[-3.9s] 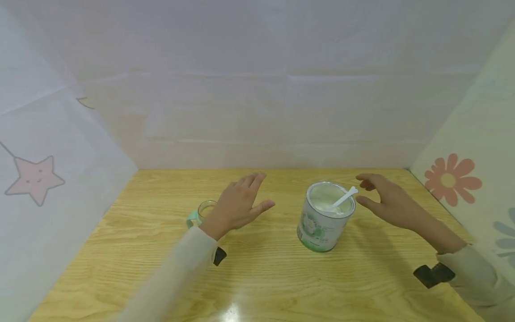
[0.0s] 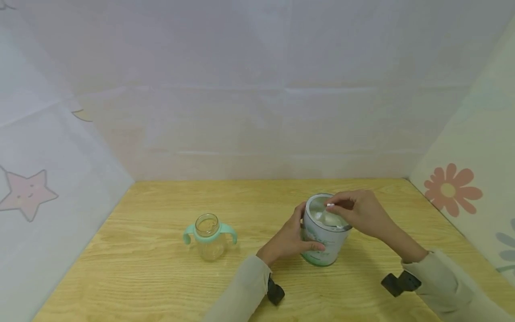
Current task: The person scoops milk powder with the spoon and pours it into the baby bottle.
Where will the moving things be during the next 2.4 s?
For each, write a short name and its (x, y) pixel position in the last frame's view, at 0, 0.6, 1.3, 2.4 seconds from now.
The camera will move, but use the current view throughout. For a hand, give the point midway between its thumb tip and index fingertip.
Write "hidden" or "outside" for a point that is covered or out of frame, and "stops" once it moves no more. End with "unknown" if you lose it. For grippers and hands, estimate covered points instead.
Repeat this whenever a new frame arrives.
white plastic measuring spoon: (324, 214) (325, 216) (328, 215) (340, 210)
right hand: (332, 210) (330, 211) (334, 207) (347, 195)

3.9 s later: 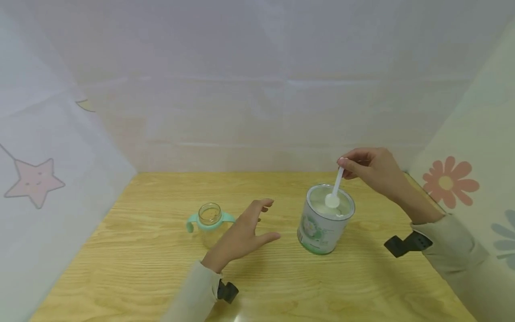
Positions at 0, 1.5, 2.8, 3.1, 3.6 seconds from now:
white plastic measuring spoon: (336, 186) (334, 184) hidden (326, 178) (313, 176)
clear baby bottle with green handles: (212, 225) (212, 225) (226, 227) (230, 227) (235, 227)
left hand: (281, 218) (214, 205) (232, 220) (236, 220) (242, 221)

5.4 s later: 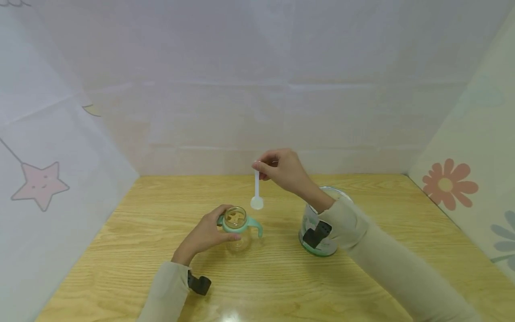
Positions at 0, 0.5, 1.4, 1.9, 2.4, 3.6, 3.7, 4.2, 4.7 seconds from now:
white plastic measuring spoon: (257, 189) (249, 192) (239, 205) (240, 209) (242, 213) (242, 220) stops
right hand: (258, 168) (252, 173) (247, 194) (250, 207) (251, 216) (255, 228) (255, 229) (253, 232) (254, 228)

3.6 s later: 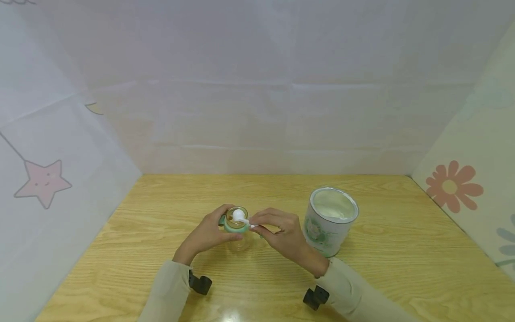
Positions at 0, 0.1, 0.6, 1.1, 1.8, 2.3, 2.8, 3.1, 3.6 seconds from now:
white plastic measuring spoon: (244, 220) (244, 220) (243, 220) (243, 217) (244, 222) (246, 212) (248, 203) (252, 199) (266, 192)
left hand: (246, 223) (246, 223) (245, 223) (245, 222) (246, 222) (245, 221) (246, 217) (247, 214) (252, 208)
right hand: (256, 228) (256, 229) (255, 232) (255, 228) (254, 230) (256, 216) (261, 200) (265, 194) (278, 188)

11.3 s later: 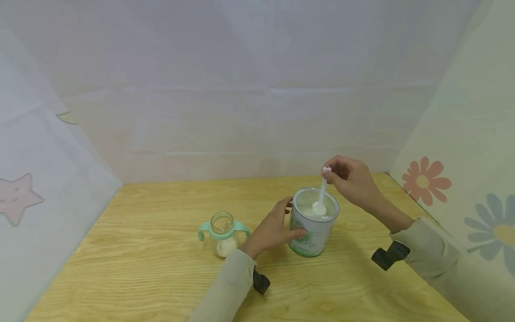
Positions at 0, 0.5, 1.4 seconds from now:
white plastic measuring spoon: (322, 193) (323, 189) (316, 181)
left hand: (307, 214) (300, 214) (275, 207)
right hand: (329, 174) (329, 168) (323, 159)

